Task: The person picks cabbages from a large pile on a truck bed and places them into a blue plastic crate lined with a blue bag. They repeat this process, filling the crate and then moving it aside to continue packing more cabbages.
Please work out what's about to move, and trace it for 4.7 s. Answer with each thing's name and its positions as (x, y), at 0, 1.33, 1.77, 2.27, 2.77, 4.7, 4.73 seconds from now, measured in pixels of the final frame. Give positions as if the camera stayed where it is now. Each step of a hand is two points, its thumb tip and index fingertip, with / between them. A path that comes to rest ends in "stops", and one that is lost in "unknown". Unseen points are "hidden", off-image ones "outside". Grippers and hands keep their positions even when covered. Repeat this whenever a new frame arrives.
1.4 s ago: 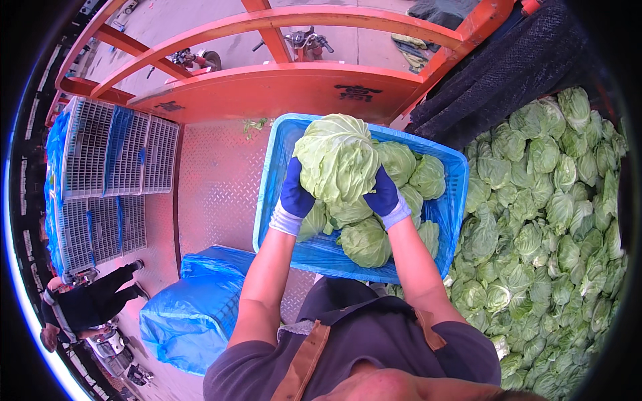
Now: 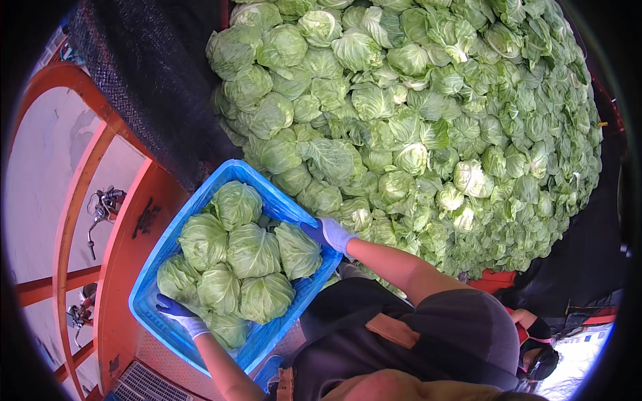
green cabbage with loose leaf: hidden (364, 101) (360, 99) (363, 97) (277, 229) (235, 336) (235, 336)
left hand: (160, 295)/(156, 301) (364, 94)/(335, 92) (361, 99)/(343, 96) (341, 105)/(339, 103) (248, 252)/(238, 226) (359, 156)/(366, 154) (359, 157)/(365, 155)
right hand: (301, 227)/(305, 227) (373, 90)/(378, 90) (368, 95)/(375, 93) (374, 101)/(380, 93) (304, 201)/(275, 193) (365, 128)/(365, 122) (365, 131)/(365, 123)

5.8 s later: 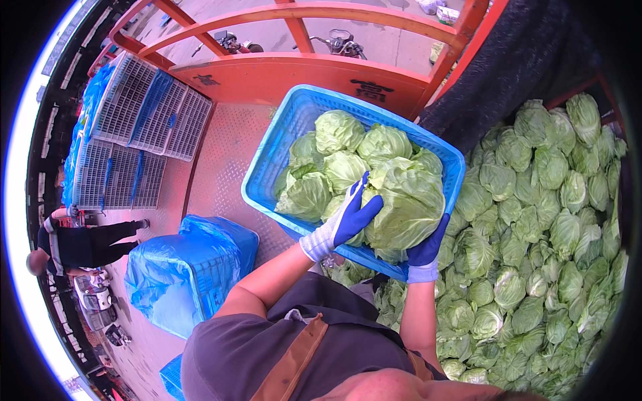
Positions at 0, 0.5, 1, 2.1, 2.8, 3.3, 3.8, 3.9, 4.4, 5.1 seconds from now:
veined green cabbage: (403, 204) (295, 148) (295, 152) (301, 153) stops
large leafy cabbage with white base: (506, 297) (506, 297) (506, 297) (506, 297) (494, 271) (499, 292) (449, 226) (424, 198) (425, 164) (319, 117)
left hand: (378, 205)/(367, 173) (289, 154)/(294, 143) (286, 162)/(287, 151) (260, 157)/(262, 149) (495, 258)/(488, 265) (508, 278)/(510, 276) (431, 215)/(443, 203) (364, 154)/(380, 149) (362, 128)/(348, 121) (311, 108)/(305, 90)
right hand: (446, 216)/(428, 199) (322, 146)/(329, 147) (300, 161)/(327, 142) (480, 279)/(495, 284) (505, 277)/(511, 279) (513, 303)/(514, 308) (473, 239)/(463, 223) (450, 209)/(440, 195) (417, 170)/(411, 162) (334, 121)/(350, 123)

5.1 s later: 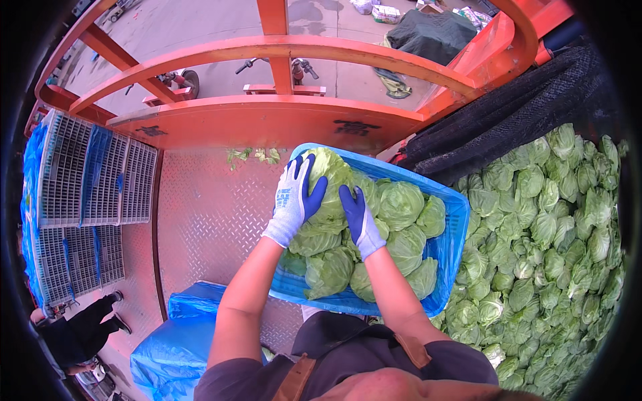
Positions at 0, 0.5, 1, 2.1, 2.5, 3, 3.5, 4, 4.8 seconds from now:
large leafy cabbage with white base: (323, 183) (335, 192) (325, 180) (317, 190) (318, 180) (305, 180) (325, 187) stops
round light green cabbage: hidden hidden hidden hidden hidden hidden (480, 289) (480, 289) (466, 280)
left hand: (321, 181)/(306, 155) (317, 168)/(315, 157) (321, 163)/(321, 151) (336, 181)/(335, 167) (328, 168)/(326, 156) (316, 163)/(313, 154) (351, 222)/(351, 208) (415, 302)/(418, 278) (411, 300)/(421, 282)
right hand: (346, 190)/(354, 182) (351, 196)/(352, 176) (312, 195)/(313, 173) (319, 179)/(316, 170) (302, 182)/(305, 164) (285, 187)/(288, 171) (403, 245)/(413, 232) (468, 303)/(482, 300) (456, 285)/(475, 272)

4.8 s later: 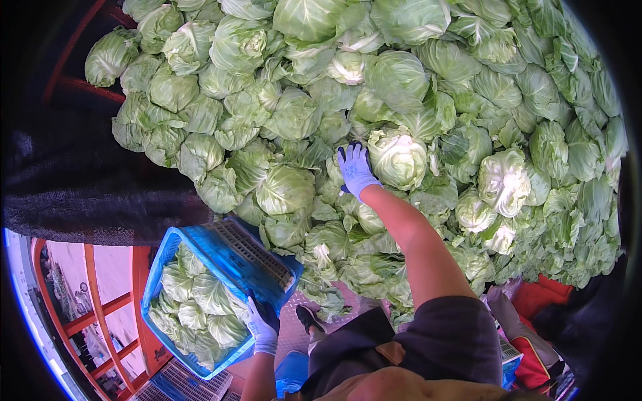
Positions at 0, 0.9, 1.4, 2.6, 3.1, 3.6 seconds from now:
round light green cabbage: (344, 168) (339, 154) (229, 310) (204, 349) (206, 350) (190, 359)
left hand: (266, 305)/(246, 291) (320, 187)/(314, 166) (258, 344)/(219, 337) (195, 350)/(190, 342) (196, 343)/(191, 334) (178, 347)/(179, 342)
right hand: (344, 186)/(341, 148) (357, 137)/(351, 117) (218, 265)/(215, 282) (218, 360)/(208, 351) (214, 360)/(204, 349) (189, 352)/(187, 342)

